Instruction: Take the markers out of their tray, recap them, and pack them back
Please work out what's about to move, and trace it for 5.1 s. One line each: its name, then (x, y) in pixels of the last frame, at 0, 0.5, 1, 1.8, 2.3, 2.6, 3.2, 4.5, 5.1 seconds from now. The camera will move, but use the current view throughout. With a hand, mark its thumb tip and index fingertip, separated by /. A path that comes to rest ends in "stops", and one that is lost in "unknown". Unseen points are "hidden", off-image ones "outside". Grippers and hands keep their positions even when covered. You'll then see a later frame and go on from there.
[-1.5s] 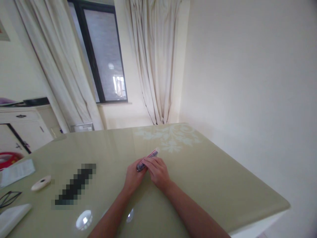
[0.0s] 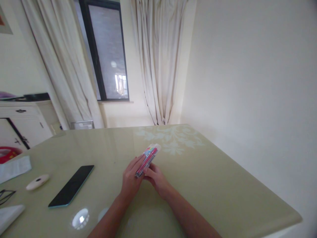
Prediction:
right hand: (143, 169)/(140, 163) (146, 167)/(143, 162) (147, 168)/(144, 162) (149, 165)/(143, 164) (148, 165)/(144, 164) (150, 163)/(146, 162) (146, 168)/(145, 163) (146, 168)/(146, 161) (149, 165)/(146, 161)

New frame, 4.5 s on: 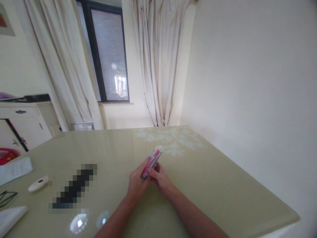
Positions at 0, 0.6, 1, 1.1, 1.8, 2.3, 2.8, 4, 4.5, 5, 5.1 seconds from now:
right hand: (148, 169)/(148, 162) (151, 166)/(147, 162) (150, 170)/(147, 163) (150, 170)/(147, 163) (150, 170)/(147, 163) (150, 171)/(146, 163) (148, 174)/(146, 163) (147, 171)/(146, 162) (161, 157)/(156, 154) stops

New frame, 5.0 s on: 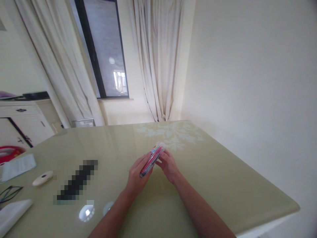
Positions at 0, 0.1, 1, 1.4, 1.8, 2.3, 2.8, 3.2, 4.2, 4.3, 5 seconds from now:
clear plastic marker case: (152, 160) (153, 161) (153, 161) (152, 161) (151, 160) (156, 158) (182, 154) (191, 151) (192, 151) (192, 151) (188, 152)
left hand: (151, 165)/(152, 154) (151, 166)/(153, 154) (152, 166)/(154, 154) (152, 165)/(154, 153) (149, 165)/(152, 154) (156, 172)/(154, 154) (156, 170)/(153, 157) (155, 170)/(152, 158) (151, 168)/(149, 176) (151, 168)/(148, 176) (147, 164)/(150, 164)
right hand: (160, 152)/(156, 149) (160, 153)/(156, 149) (161, 151)/(156, 150) (160, 151)/(156, 150) (160, 150)/(156, 151) (158, 151)/(157, 153) (181, 149)/(182, 149) (185, 149)/(184, 146) (157, 163)/(158, 166) (157, 161)/(158, 165) (178, 147)/(187, 146)

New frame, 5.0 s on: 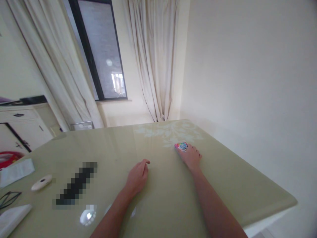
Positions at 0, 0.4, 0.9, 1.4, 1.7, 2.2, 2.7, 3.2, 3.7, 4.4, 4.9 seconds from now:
clear plastic marker case: (187, 151) (149, 161) (145, 165) (151, 182) (154, 176) (152, 167) (151, 164) (153, 163) (149, 162) (155, 163) (150, 170)
left hand: (147, 164)/(149, 164) (150, 164)/(145, 156) (152, 177)/(148, 158) (148, 167)/(153, 163) (158, 185)/(157, 162) (150, 175)/(154, 162) (146, 161)/(152, 160) (149, 161)/(155, 161) (135, 153)/(144, 160) (150, 162)/(151, 159) (135, 153)/(140, 157)
right hand: (177, 146)/(186, 145) (154, 159)/(154, 154) (155, 161)/(150, 157) (149, 164)/(148, 165) (156, 157)/(156, 161) (156, 156)/(155, 156) (148, 166)/(149, 161) (155, 156)/(154, 161) (155, 158)/(154, 155) (166, 146)/(161, 149) (166, 146)/(165, 150)

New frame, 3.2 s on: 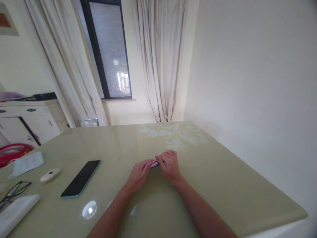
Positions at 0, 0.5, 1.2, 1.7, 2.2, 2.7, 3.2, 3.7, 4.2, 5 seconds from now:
clear plastic marker case: (155, 163) (151, 162) (157, 163) (152, 170) (152, 167) (174, 168) (178, 171) stops
bunch of red, blue and green markers: hidden hidden hidden (148, 153) (142, 155) (159, 172) (164, 177) (164, 175) (165, 175) (159, 167)
bunch of yellow, orange and pink markers: hidden hidden hidden (149, 162) (147, 163) (160, 172) (173, 182) (174, 178) stops
left hand: (151, 162)/(157, 161) (138, 153)/(146, 160) (152, 162)/(153, 160) (138, 152)/(142, 157) (135, 155)/(135, 157) (160, 180)/(156, 165) (164, 189)/(159, 165) (165, 190)/(159, 165) (165, 190)/(159, 165) (157, 175)/(161, 164)
right hand: (157, 156)/(156, 161) (158, 158)/(157, 156) (169, 147)/(163, 150) (169, 147)/(167, 151) (161, 162)/(159, 156) (160, 161)/(155, 160) (156, 158)/(157, 161) (157, 155)/(160, 159) (160, 151)/(166, 162) (159, 152)/(159, 163)

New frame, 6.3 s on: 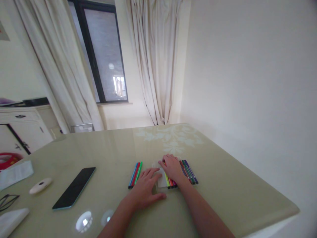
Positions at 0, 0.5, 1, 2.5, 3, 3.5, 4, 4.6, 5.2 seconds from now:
bunch of red, blue and green markers: (136, 175) (136, 175) (136, 175) hidden (139, 167) (136, 167) (134, 166) (134, 166) (124, 169)
bunch of yellow, orange and pink markers: (171, 180) (171, 178) (172, 178) (147, 171) (147, 172) (143, 169) (142, 169) (140, 167) hidden
left hand: (164, 194)/(162, 175) (165, 194)/(163, 176) (165, 195)/(163, 176) (141, 175)/(143, 164) (146, 174)/(146, 165) (142, 172)/(141, 164) (141, 174)/(140, 163) (139, 171)/(139, 162) (142, 170)/(143, 160)
right hand: (160, 161)/(163, 163) (160, 158)/(163, 162) (165, 153)/(169, 163) (172, 153)/(173, 160) stops

